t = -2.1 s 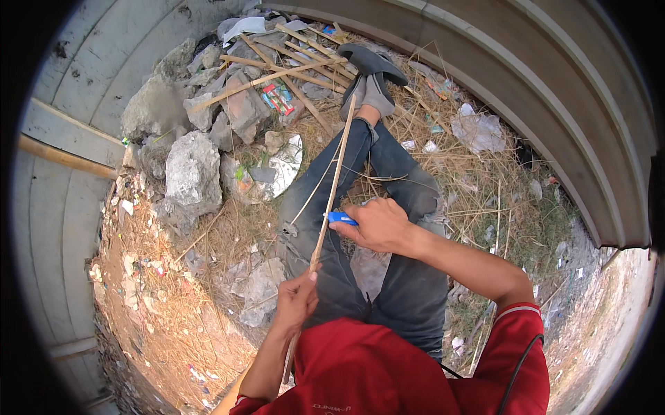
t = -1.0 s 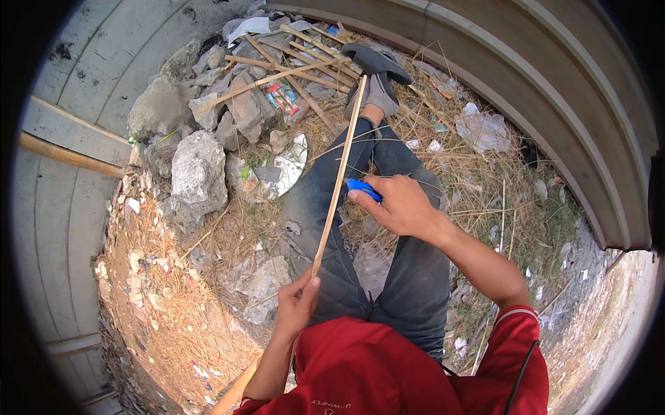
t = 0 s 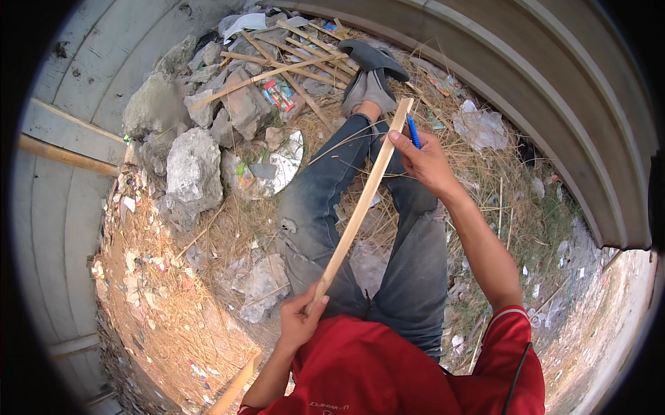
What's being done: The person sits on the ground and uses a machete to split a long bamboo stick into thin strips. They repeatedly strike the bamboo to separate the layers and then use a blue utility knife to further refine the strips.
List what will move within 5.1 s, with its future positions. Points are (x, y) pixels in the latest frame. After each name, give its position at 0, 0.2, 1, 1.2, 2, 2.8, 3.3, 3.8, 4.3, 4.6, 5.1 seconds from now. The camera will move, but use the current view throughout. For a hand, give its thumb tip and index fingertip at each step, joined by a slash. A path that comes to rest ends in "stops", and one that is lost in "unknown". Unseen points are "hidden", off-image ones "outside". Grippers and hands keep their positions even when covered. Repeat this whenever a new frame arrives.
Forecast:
long flat bamboo strip: (359, 215) (359, 209) (334, 202) (339, 203) (318, 218) (335, 193) (154, 214) (338, 182) (355, 184) (324, 184) (320, 187)
blue utility knife: (414, 133) (404, 162) (344, 245) (362, 194) (433, 106) (390, 154) (374, 165) (383, 162) (392, 153) (364, 162) (329, 236)
left hand: (324, 299)/(319, 283) (329, 293)/(321, 276) (328, 253)/(320, 233) (328, 262)/(321, 242) (308, 291)/(300, 273) (312, 260)/(296, 239) (147, 216)/(150, 194) (341, 244)/(353, 226) (328, 255)/(340, 238) (312, 245)/(321, 222) (310, 232)/(316, 214)
right hand: (393, 132)/(388, 141) (384, 154)/(368, 156) (339, 253)/(357, 242) (352, 208)/(373, 202) (429, 106)/(434, 127) (394, 163)/(400, 159) (347, 176)/(351, 171) (353, 152)/(351, 154) (367, 146)/(359, 145) (352, 172)/(355, 176) (324, 245)/(343, 232)

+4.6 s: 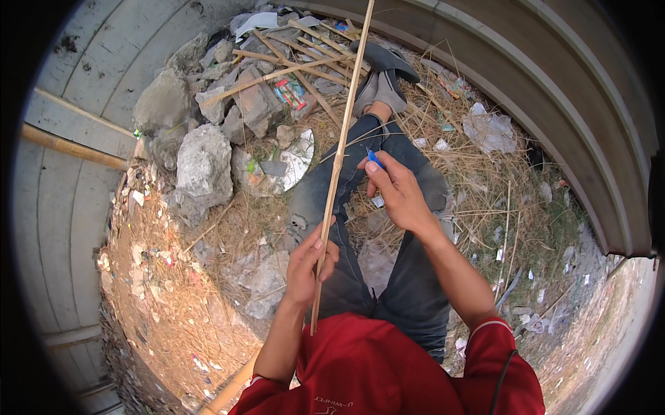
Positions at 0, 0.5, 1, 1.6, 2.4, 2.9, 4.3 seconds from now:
long flat bamboo strip: (335, 182) (331, 184) (336, 187) (338, 187) (337, 189) (339, 200) (349, 242)
blue utility knife: (375, 161) (339, 233) (344, 194) (346, 208) (338, 202) (352, 207) (386, 229)
left hand: (321, 241)/(330, 219) (320, 228)/(326, 211) (323, 233)/(333, 218) (318, 234)/(336, 223) (311, 241)/(336, 233) (322, 245)/(337, 235) (322, 267)/(338, 258)
right hand: (363, 169)/(366, 174) (333, 241)/(352, 229) (339, 202)/(359, 191) (338, 215)/(354, 210) (333, 207)/(339, 219) (342, 215)/(359, 205) (380, 234)/(366, 219)

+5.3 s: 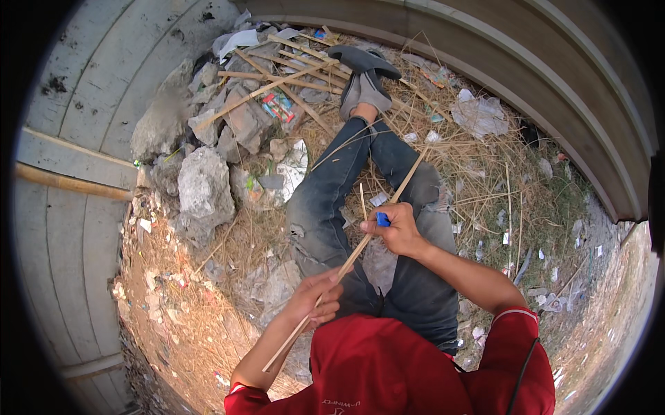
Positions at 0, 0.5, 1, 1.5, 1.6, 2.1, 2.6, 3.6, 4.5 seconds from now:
long flat bamboo strip: (351, 259) (307, 180) (387, 103) (422, 104) (423, 97) (430, 90) (467, 96) (432, 92) (441, 91)
blue utility knife: (382, 219) (404, 164) (493, 238) stops
machete: (522, 269) (522, 269) (522, 269) (522, 269) (532, 279) (544, 261) (520, 158) (477, 180) (537, 148)
left hand: (333, 274)/(351, 268) (312, 199)/(294, 175) (430, 124)/(423, 117) (434, 109)/(425, 94) (434, 101)/(423, 89) (429, 89)/(418, 83) (469, 98)/(460, 87) (435, 85)/(424, 79) (447, 87)/(437, 80)
right hand: (362, 225)/(370, 228) (375, 157)/(381, 157) (481, 243)/(493, 245) (482, 313)/(497, 315) (486, 313)/(500, 316) (494, 282)/(492, 285) (489, 230)/(485, 220) (496, 211)/(477, 230) (530, 210)/(504, 223)

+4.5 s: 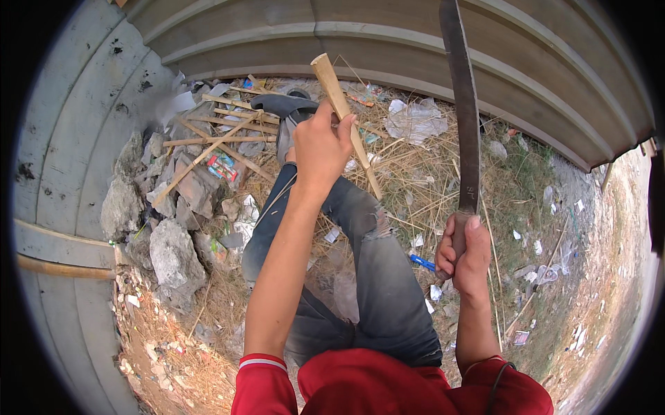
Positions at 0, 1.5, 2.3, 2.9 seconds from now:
machete: (468, 145) (407, 222) stops
right hand: (470, 216)/(446, 236) (413, 247)/(417, 259) (411, 243)/(413, 260) (419, 239)/(420, 256)

